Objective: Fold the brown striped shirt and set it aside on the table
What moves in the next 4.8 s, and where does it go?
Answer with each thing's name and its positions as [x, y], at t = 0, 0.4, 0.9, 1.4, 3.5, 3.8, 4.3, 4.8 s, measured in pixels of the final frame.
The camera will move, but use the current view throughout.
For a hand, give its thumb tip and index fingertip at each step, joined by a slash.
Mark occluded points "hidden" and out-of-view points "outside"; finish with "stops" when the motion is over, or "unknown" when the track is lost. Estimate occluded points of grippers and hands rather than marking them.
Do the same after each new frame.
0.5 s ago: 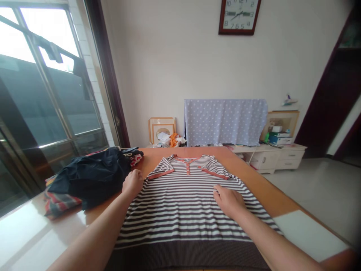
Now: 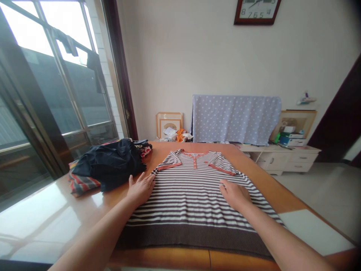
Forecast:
right hand: [222, 185]/[222, 184] [222, 185]/[221, 183] [222, 186]/[221, 183] [222, 186]/[221, 183] [249, 213]/[250, 199] stops

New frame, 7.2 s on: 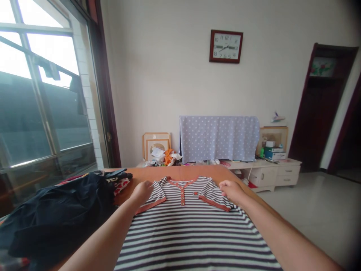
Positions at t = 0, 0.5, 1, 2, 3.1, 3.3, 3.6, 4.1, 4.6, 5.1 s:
brown and white striped shirt: [186, 226] [186, 221] [187, 222] outside outside outside outside outside outside outside

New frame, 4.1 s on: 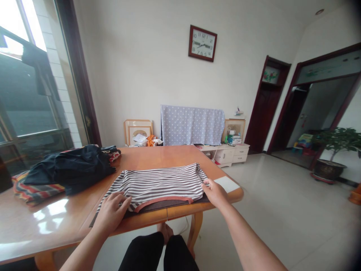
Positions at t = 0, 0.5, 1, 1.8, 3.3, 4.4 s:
left hand: [130, 199]/[129, 201] [112, 196]/[114, 194] [121, 192]/[120, 190] [116, 196]/[115, 191] [123, 175]/[127, 171] [137, 178]/[132, 174]
right hand: [204, 186]/[204, 186] [204, 186]/[203, 188] [175, 185]/[174, 187] [132, 214]/[131, 218] [148, 185]/[147, 186] [148, 184]/[148, 185]

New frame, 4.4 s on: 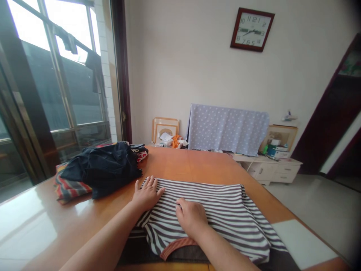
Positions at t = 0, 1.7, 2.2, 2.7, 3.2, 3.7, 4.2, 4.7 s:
brown and white striped shirt: [199, 215] [195, 208] [194, 208] [195, 210] [194, 213] stops
left hand: [164, 190]/[159, 181] [171, 194]/[168, 187] [172, 192]/[168, 186] [171, 193]/[167, 185] [171, 192]/[163, 184] [172, 192]/[164, 184] [173, 192]/[164, 185] [174, 192]/[166, 186]
right hand: [179, 206]/[177, 205] [242, 180]/[239, 183] [241, 183]/[242, 179] [233, 182]/[234, 178] [227, 191]/[233, 185] unknown

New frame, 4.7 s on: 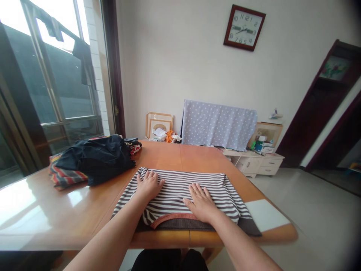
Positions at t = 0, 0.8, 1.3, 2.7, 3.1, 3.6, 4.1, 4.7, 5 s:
left hand: [164, 179]/[158, 175] [185, 215]/[183, 197] [185, 215]/[182, 196] [161, 208]/[157, 193] [160, 207]/[157, 193] [160, 208]/[156, 194] [159, 208]/[156, 194] [155, 212]/[159, 202] unknown
right hand: [185, 199]/[190, 186] [187, 197]/[192, 186] [192, 205]/[197, 191] [216, 186]/[211, 183] [229, 194]/[224, 191] [226, 195]/[222, 191] [227, 196]/[222, 191] [199, 210]/[197, 203] [199, 210]/[197, 202]

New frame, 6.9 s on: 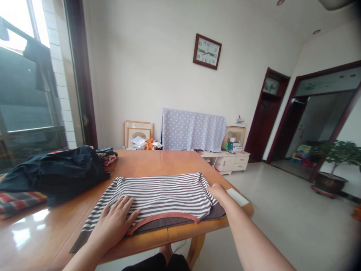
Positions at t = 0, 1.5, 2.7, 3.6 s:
left hand: [131, 221]/[139, 210] [137, 214]/[135, 202] [150, 203]/[149, 198] [173, 205]/[170, 193]

